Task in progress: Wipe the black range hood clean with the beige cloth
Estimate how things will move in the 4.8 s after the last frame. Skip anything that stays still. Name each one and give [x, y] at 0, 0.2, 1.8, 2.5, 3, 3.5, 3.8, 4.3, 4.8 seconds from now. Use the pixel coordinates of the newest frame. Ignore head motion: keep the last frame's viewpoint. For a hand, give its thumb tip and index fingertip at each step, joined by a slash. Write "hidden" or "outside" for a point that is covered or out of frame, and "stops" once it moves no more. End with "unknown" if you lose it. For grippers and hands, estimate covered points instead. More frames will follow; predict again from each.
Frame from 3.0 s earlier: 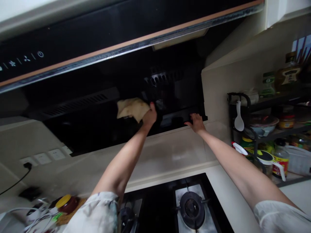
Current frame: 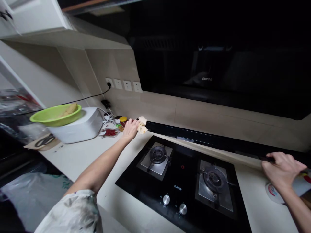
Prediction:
beige cloth: [141, 125] [141, 128] hidden [206, 194] [193, 175] [192, 182] [193, 172] [192, 171] [190, 163]
long black grease tray: [209, 140] [209, 146] [190, 207] [200, 190] [192, 174] [189, 180] [191, 170] [189, 168] [182, 162]
right hand: [268, 161]/[266, 159] [263, 166]/[261, 165] outside/[238, 232] [247, 217]/[245, 216] [228, 197]/[224, 194] [228, 198]/[227, 197] [226, 190]/[226, 189] [223, 191]/[221, 189] [218, 180]/[221, 174]

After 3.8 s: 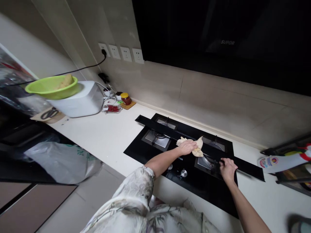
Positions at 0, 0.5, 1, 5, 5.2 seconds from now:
beige cloth: [193, 146] [192, 146] [191, 139] [163, 176] [159, 175]
long black grease tray: [191, 145] [189, 143] [183, 138] [197, 183] [197, 179]
left hand: [195, 149]/[197, 148] [189, 149]/[194, 147] [186, 139]/[190, 139] [176, 180]/[168, 172] unknown
right hand: [221, 162]/[220, 161] [218, 162]/[216, 160] [215, 154]/[218, 149] [231, 198]/[228, 195] [234, 196]/[231, 194]

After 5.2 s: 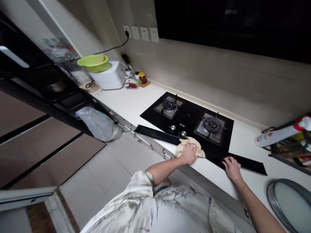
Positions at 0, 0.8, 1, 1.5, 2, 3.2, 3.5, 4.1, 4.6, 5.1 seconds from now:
beige cloth: [164, 135] [151, 132] [163, 137] [161, 137] [155, 138] [149, 140] [148, 137] [151, 136] [154, 139] [149, 135]
long black grease tray: [194, 148] [195, 148] [198, 150] [192, 148] [182, 150] [181, 153] [180, 152] [182, 150] [184, 149] [184, 146]
right hand: [223, 162]/[222, 161] [228, 164]/[228, 164] [224, 161]/[224, 159] [160, 140]/[159, 136] [150, 142]/[147, 136] [151, 142]/[146, 141] [149, 137]/[146, 134] [149, 139]/[146, 137] [153, 139]/[150, 141] [149, 138]/[147, 139]

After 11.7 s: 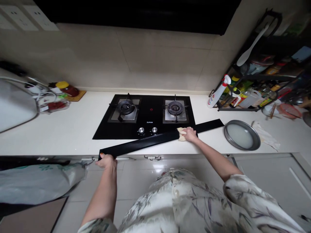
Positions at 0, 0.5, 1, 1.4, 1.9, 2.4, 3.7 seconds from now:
beige cloth: [182, 134] [174, 136] [184, 133] [171, 136] [152, 144] [147, 145] [147, 147]
long black grease tray: [165, 137] [164, 138] [164, 138] [170, 137] stops
right hand: [183, 134]/[182, 132] [173, 138]/[173, 134] [183, 137]/[180, 132] [168, 144]/[166, 138] [159, 148]/[151, 145] [152, 151]/[145, 149] [145, 157]/[142, 150]

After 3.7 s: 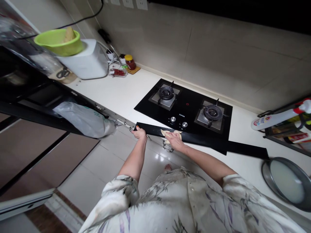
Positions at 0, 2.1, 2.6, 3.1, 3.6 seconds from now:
beige cloth: [171, 136] [221, 147] [213, 144] [211, 127] [282, 118]
long black grease tray: [194, 139] [196, 140] [192, 138] [193, 128] [191, 127]
left hand: [136, 127]/[135, 129] [139, 127]/[136, 126] [179, 142]/[182, 137] [183, 132]/[183, 130] [175, 134]/[172, 129]
right hand: [166, 144]/[166, 137] [224, 152]/[218, 145] [211, 145]/[210, 144] [208, 131]/[203, 125] [279, 122]/[272, 112]

